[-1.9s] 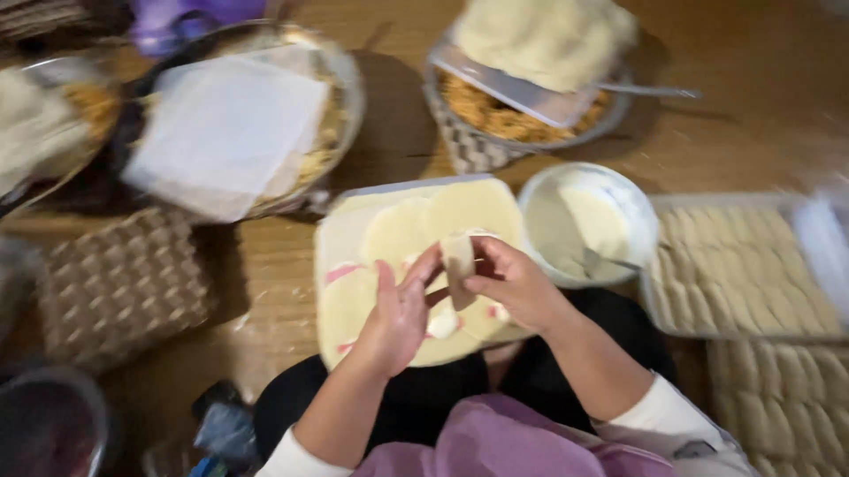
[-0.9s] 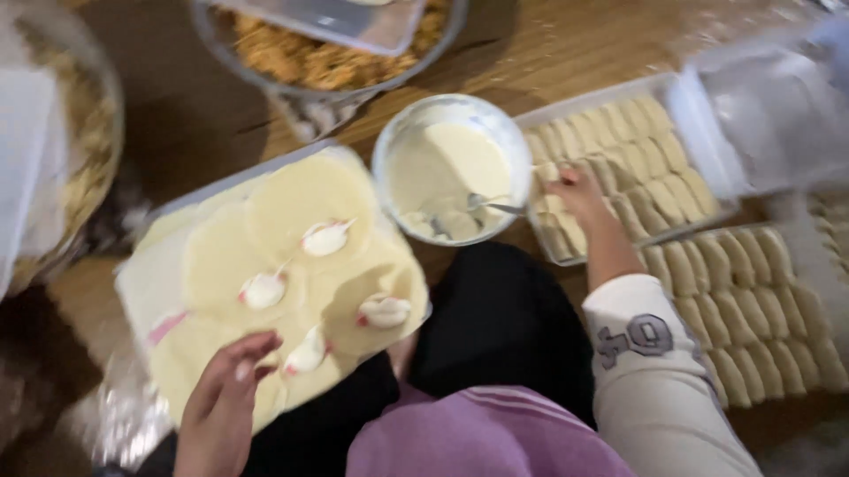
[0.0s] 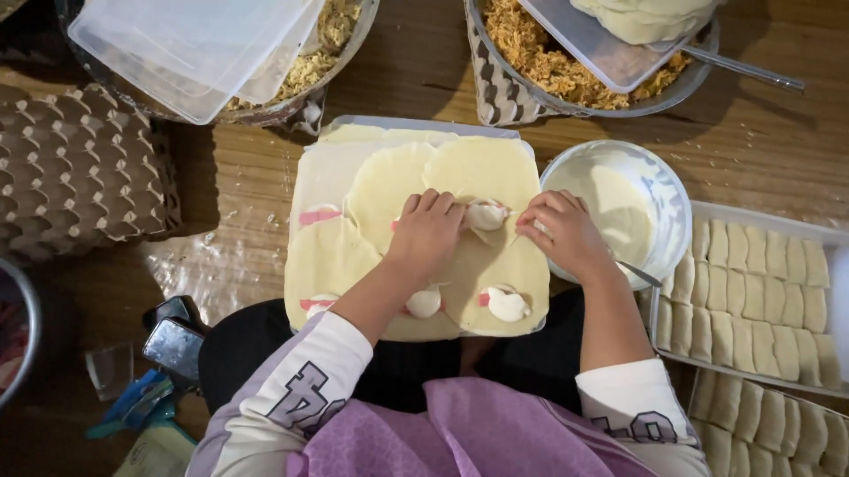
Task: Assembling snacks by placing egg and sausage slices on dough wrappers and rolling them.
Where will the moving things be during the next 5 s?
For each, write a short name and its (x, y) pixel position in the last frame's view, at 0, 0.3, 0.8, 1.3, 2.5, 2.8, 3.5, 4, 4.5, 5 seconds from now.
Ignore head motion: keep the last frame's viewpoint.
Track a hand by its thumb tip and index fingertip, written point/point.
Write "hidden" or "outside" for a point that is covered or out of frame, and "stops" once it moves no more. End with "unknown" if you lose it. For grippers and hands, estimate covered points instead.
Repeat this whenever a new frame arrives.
filled dough wrapper roll: (483, 201) (484, 192) (477, 187) (486, 189) (485, 181) (488, 183) (485, 169) (489, 151) (496, 200) (495, 196)
left hand: (463, 226)/(456, 222) (453, 199)/(448, 205) (446, 194)/(440, 198) (449, 210)/(450, 200) (476, 215)/(476, 198) (476, 215)/(480, 194) (471, 184)/(475, 170) (471, 152)/(473, 144) (475, 222)/(481, 209) (478, 196)/(487, 187)
right hand: (519, 231)/(526, 222) (519, 209)/(519, 206) (482, 213)/(476, 195) (529, 198)/(511, 176) (501, 216)/(501, 197) (502, 216)/(497, 189) (503, 177)/(499, 176) (506, 159)/(501, 138) (518, 227)/(511, 208) (524, 199)/(509, 188)

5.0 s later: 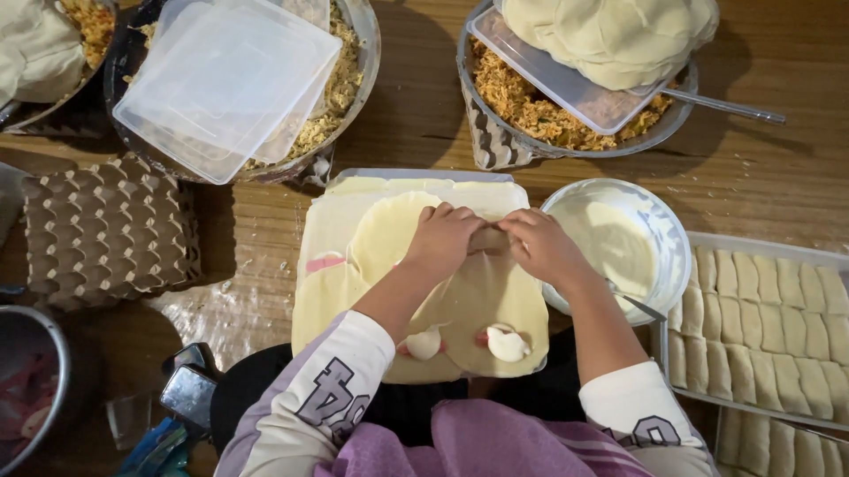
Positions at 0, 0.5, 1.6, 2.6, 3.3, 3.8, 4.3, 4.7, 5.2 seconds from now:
filled dough wrapper roll: (488, 237) (491, 227) (492, 291) (745, 320) hidden hidden hidden hidden hidden
filled dough wrapper roll: (387, 235) (387, 235) (387, 235) (387, 235) (394, 257) (423, 248) (426, 242) (425, 238) (413, 237)
left hand: (470, 239)/(479, 229) (463, 243)/(473, 214) (454, 249)/(495, 257) (405, 298)/(425, 278) (371, 293)/(368, 277) (380, 299)/(375, 287) (372, 284)/(368, 282) (361, 280)/(363, 280) (350, 289)/(343, 277)
right hand: (514, 240)/(500, 230) (520, 235)/(516, 219) (548, 371)/(523, 250) (742, 314)/(743, 319) (730, 297)/(738, 288) (427, 300)/(429, 294) (417, 259)/(416, 250) (423, 248)/(419, 242) (382, 283)/(367, 275)

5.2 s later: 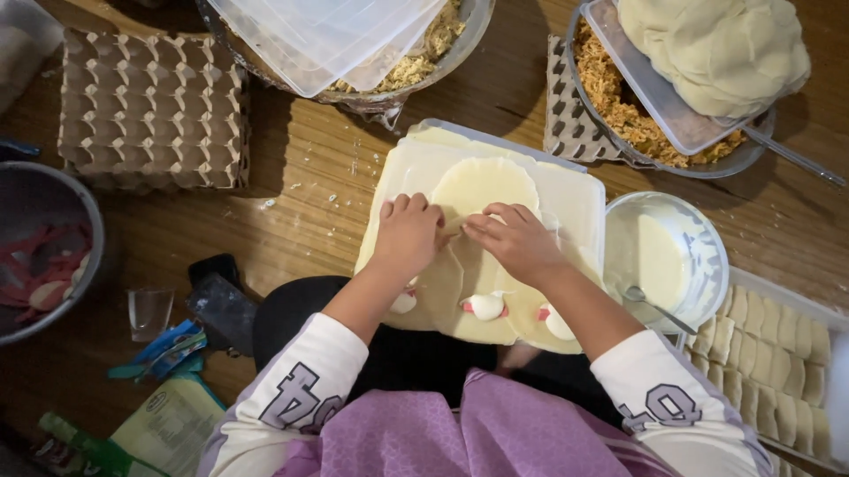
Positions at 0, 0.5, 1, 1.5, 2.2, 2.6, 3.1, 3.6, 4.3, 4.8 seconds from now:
filled dough wrapper roll: (480, 203) (496, 206) (490, 202) (486, 203) (482, 189) (485, 183) (489, 182) (486, 159) (514, 216) (500, 234)
left hand: (446, 236)/(438, 223) (457, 236)/(470, 220) (470, 236)/(474, 223) (468, 236)/(470, 215) (462, 201)/(464, 193) (473, 201)/(470, 183) (473, 183)/(475, 171) (472, 148)/(473, 143) (512, 213)/(529, 196) (523, 238)/(550, 240)
right hand: (483, 238)/(470, 227) (540, 243)/(539, 222) (509, 225)/(510, 219) (491, 238)/(494, 216) (499, 207)/(498, 197) (512, 198)/(506, 184) (499, 192)/(493, 172) (514, 168)/(504, 149) (505, 288)/(535, 191) (515, 332)/(559, 239)

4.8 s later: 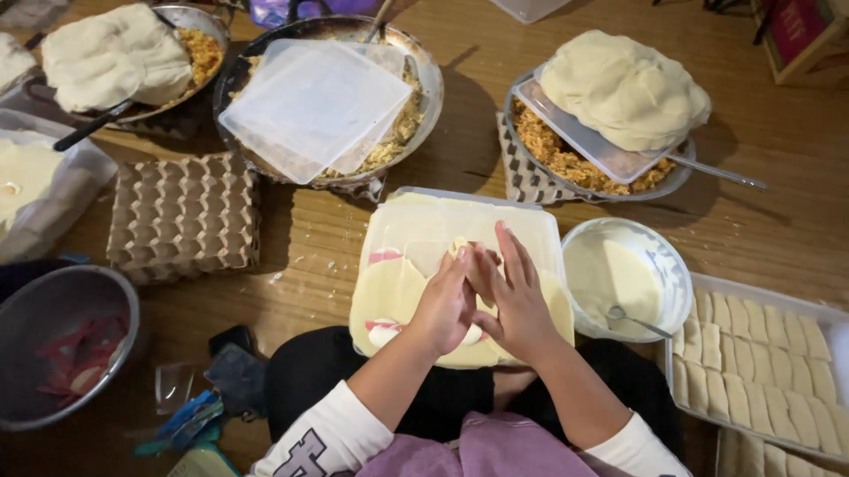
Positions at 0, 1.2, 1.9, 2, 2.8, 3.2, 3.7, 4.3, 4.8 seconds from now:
filled dough wrapper roll: (464, 262) (733, 338) hidden hidden hidden hidden hidden hidden hidden
filled dough wrapper roll: (386, 307) (386, 307) (386, 307) (362, 303) (338, 295) (329, 289) (354, 294) (350, 288) (348, 291)
left hand: (461, 248)/(483, 248) (394, 254)/(398, 249) (357, 360)/(350, 344) (357, 354)/(352, 340) (347, 318)/(344, 317) (330, 330)/(331, 322) (352, 332)/(354, 323) (370, 338)/(364, 303) (365, 333)/(361, 312)
right hand: (464, 320)/(482, 242) (730, 335)/(734, 337) (484, 325)/(487, 306) (424, 350)/(426, 333) (386, 311)/(385, 307) (358, 329)/(342, 316) (412, 306)/(416, 302) (396, 299)/(400, 299) (380, 332)/(383, 313)

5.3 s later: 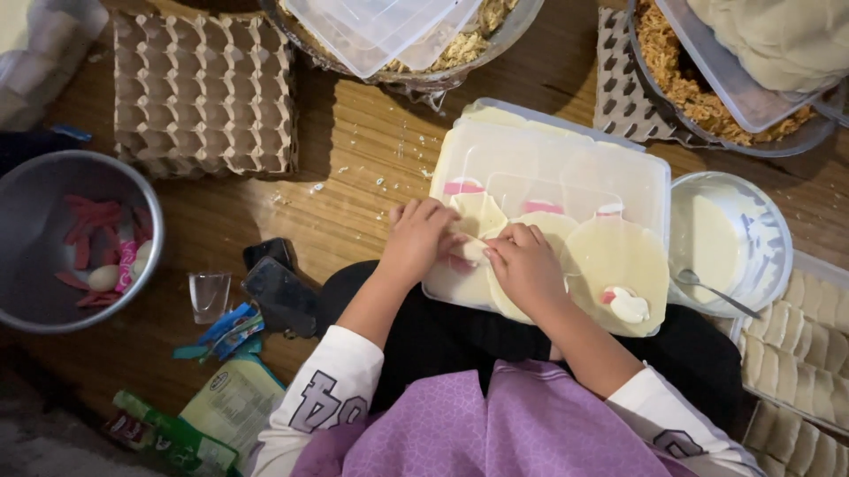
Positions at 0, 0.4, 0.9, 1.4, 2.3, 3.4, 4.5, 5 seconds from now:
filled dough wrapper roll: (474, 236) (479, 227) (497, 223) (496, 199) (564, 247) (846, 339) outside outside
left hand: (461, 244)/(457, 227) (458, 234)/(461, 219) (472, 233)/(476, 201) (470, 190)/(476, 180) (496, 215)/(563, 214) (541, 264)/(548, 251) (631, 317)/(622, 310) (615, 288)/(614, 286)
right hand: (489, 255)/(490, 247) (498, 246)/(495, 231) (497, 235)/(493, 218) (515, 203)/(512, 195) (548, 323)/(573, 229) (848, 339)/outside (663, 335)/(668, 332) (662, 288)/(658, 281)

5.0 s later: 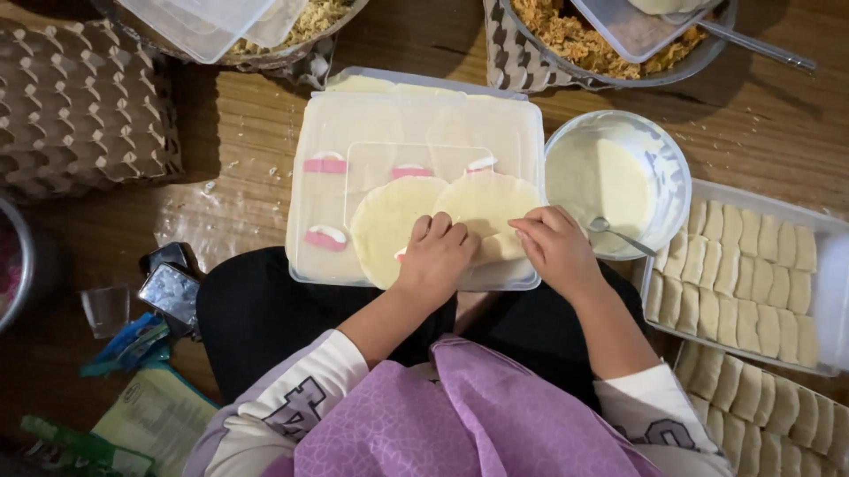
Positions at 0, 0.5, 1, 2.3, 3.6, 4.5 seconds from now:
filled dough wrapper roll: (490, 223) (483, 223) (502, 221) (493, 222) (482, 182) (491, 168)
left hand: (469, 245)/(467, 244) (453, 267)/(443, 260) (497, 278)/(492, 262) (490, 267)/(484, 243) (465, 202)/(472, 191) (478, 178)/(483, 147)
right hand: (515, 239)/(512, 232) (489, 262)/(476, 250) (557, 253)/(559, 234) (509, 261)/(510, 240) (506, 195)/(499, 189) (508, 179)/(505, 151)

